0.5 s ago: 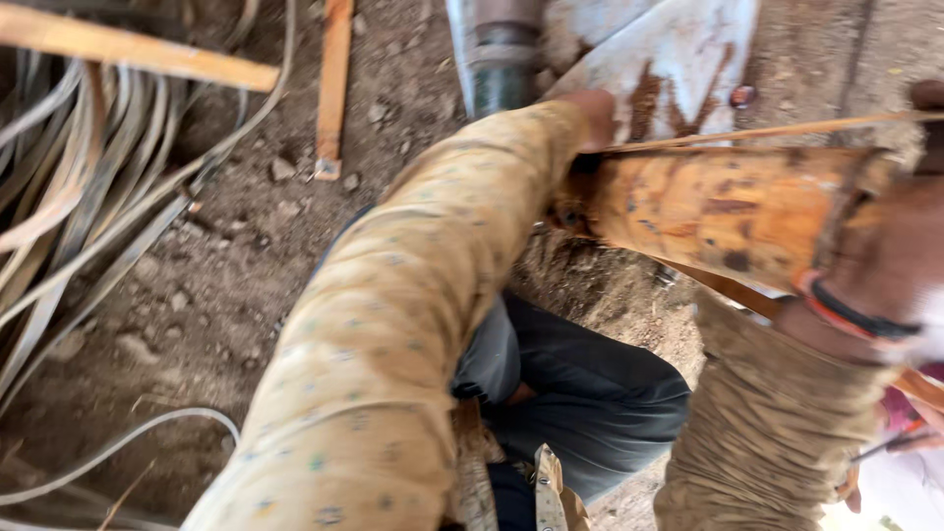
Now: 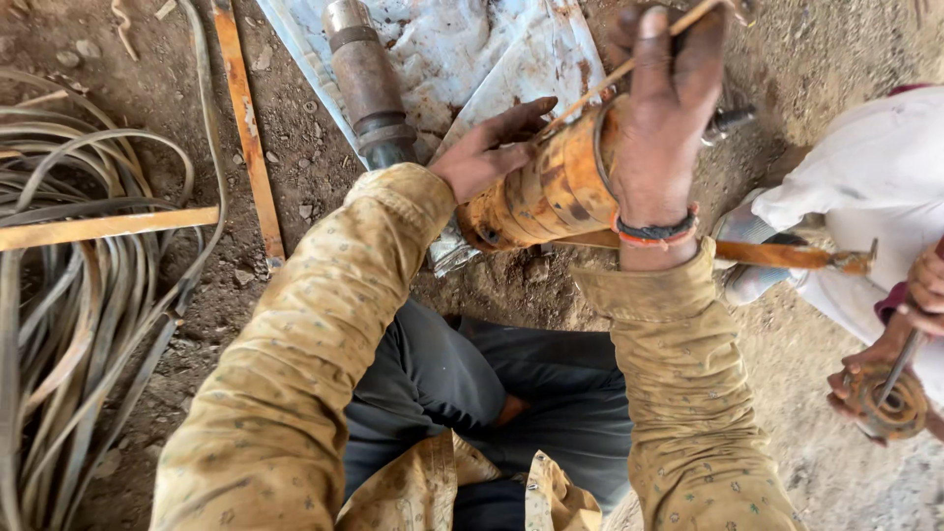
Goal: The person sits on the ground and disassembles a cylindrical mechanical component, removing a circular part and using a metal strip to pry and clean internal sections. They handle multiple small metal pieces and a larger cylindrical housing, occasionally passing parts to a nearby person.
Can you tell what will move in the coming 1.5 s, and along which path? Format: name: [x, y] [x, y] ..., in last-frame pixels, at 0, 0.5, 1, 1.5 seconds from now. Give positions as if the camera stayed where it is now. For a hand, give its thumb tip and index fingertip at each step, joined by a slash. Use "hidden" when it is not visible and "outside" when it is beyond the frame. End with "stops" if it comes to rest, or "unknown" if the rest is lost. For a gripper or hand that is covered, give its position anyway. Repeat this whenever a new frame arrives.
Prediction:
rusty orange metal strip: [627, 66] [540, 91] [485, 23] [660, 34]
left hand: [531, 153]/[553, 101] [521, 136]/[540, 112] [490, 134]/[496, 93] [612, 104]/[603, 58]
right hand: [653, 13]/[654, 3] [719, 284]/[774, 255] [679, 297]/[698, 280] [625, 257]/[632, 242]

